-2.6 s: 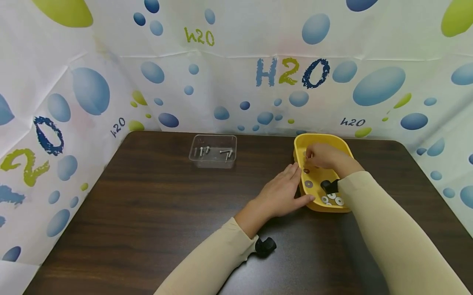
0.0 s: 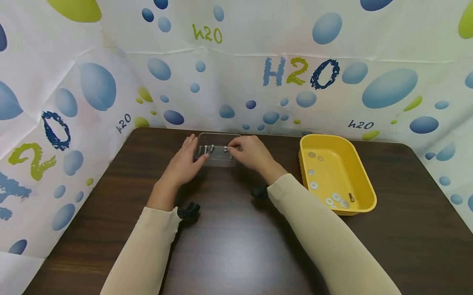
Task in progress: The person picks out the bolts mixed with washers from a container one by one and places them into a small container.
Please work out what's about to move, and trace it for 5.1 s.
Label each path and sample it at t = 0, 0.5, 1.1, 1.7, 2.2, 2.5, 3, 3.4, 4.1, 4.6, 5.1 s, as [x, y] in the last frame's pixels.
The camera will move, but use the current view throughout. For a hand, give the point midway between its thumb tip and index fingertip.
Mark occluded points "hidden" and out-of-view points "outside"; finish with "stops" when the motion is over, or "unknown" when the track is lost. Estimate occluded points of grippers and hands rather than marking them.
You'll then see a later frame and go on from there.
small silver bolt: [226, 147] [222, 153] [219, 155] [220, 153] [220, 150] stops
right hand: [223, 149] [217, 154] [217, 157] [216, 157] [215, 158] [215, 158] [227, 147] [261, 144] [322, 164] [339, 185] [339, 189]

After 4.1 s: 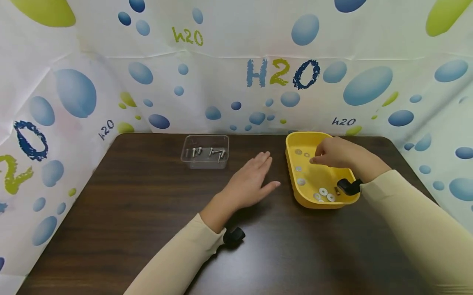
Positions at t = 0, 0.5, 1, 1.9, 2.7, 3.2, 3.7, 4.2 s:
small silver bolt: [337, 191] hidden hidden hidden [309, 162] [298, 145] [280, 134] [243, 134]
left hand: [270, 170] [297, 181] unknown
right hand: [307, 163] [324, 181] [324, 186] [305, 170] [305, 164] [293, 148] [275, 137] [238, 136]

